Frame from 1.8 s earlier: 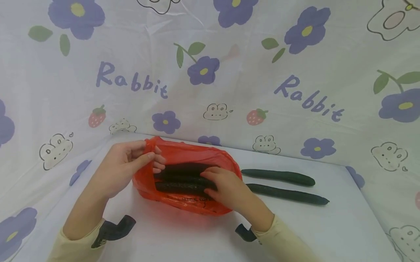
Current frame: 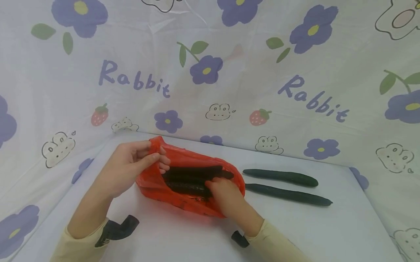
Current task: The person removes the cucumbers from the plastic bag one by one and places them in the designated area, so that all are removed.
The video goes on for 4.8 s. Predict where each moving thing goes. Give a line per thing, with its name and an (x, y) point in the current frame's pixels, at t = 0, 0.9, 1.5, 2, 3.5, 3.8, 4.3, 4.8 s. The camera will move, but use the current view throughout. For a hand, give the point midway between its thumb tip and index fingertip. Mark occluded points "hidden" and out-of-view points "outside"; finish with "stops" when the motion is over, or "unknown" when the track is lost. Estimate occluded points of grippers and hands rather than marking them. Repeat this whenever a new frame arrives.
dark green cucumber: (190, 189) (190, 190) (189, 188) (190, 183) (194, 170) (199, 169) (207, 170) (217, 169)
right hand: (213, 189) (211, 189) (213, 187) (215, 183) (218, 168) (223, 167) (231, 168) (242, 170)

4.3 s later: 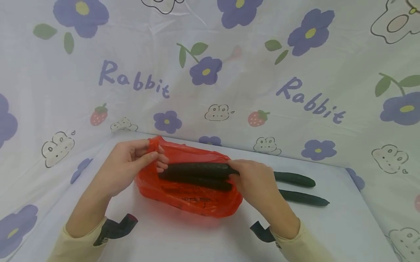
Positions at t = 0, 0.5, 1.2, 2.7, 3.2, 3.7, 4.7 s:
dark green cucumber: (206, 170) (216, 169) (232, 165) (270, 170) (286, 174) (298, 177) (290, 196)
right hand: (230, 168) (241, 170) (255, 167) (292, 172) (306, 178) (321, 183) (310, 197)

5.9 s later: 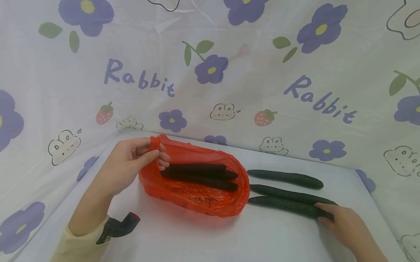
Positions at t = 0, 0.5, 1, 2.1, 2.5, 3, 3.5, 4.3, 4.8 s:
left hand: (172, 151) (172, 151) (172, 151) (173, 152) (174, 152) (174, 152) (175, 152) (176, 153) (180, 162)
right hand: (311, 205) (309, 205) (310, 200) (280, 173) (265, 171) (246, 170) (233, 172) (218, 198) (218, 191)

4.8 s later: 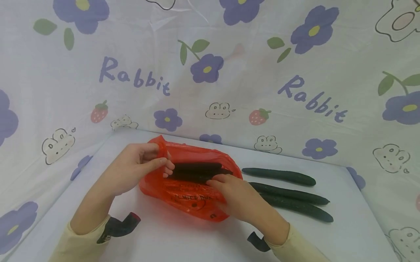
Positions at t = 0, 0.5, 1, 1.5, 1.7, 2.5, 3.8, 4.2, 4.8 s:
right hand: (214, 189) (210, 175) (206, 173) (206, 173) (207, 173) (211, 176) (211, 176) (211, 175) (208, 171)

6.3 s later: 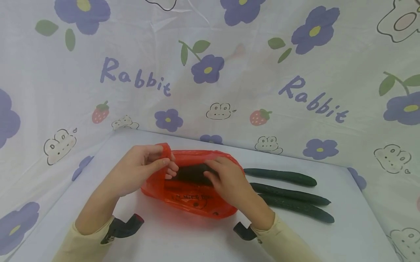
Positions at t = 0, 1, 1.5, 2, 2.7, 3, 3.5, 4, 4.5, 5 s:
dark green cucumber: (194, 172) (207, 171) (220, 173) (243, 177) (273, 184) (285, 188) (298, 199) (306, 203) (299, 212) (290, 218)
right hand: (208, 165) (235, 165) (247, 170) (263, 174) (292, 180) (301, 185) (312, 194) (320, 202) (311, 210) (302, 214)

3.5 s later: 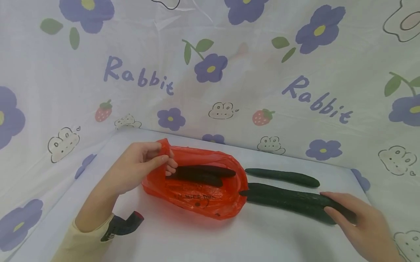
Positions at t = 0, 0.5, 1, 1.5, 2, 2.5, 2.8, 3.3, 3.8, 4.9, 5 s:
dark green cucumber: (301, 200) (309, 204) (302, 213) (292, 218) (291, 221) stops
right hand: (315, 195) (323, 203) (314, 211) (305, 215) (305, 217) (303, 218) (301, 217) (305, 213) (297, 193) (246, 167) (242, 167)

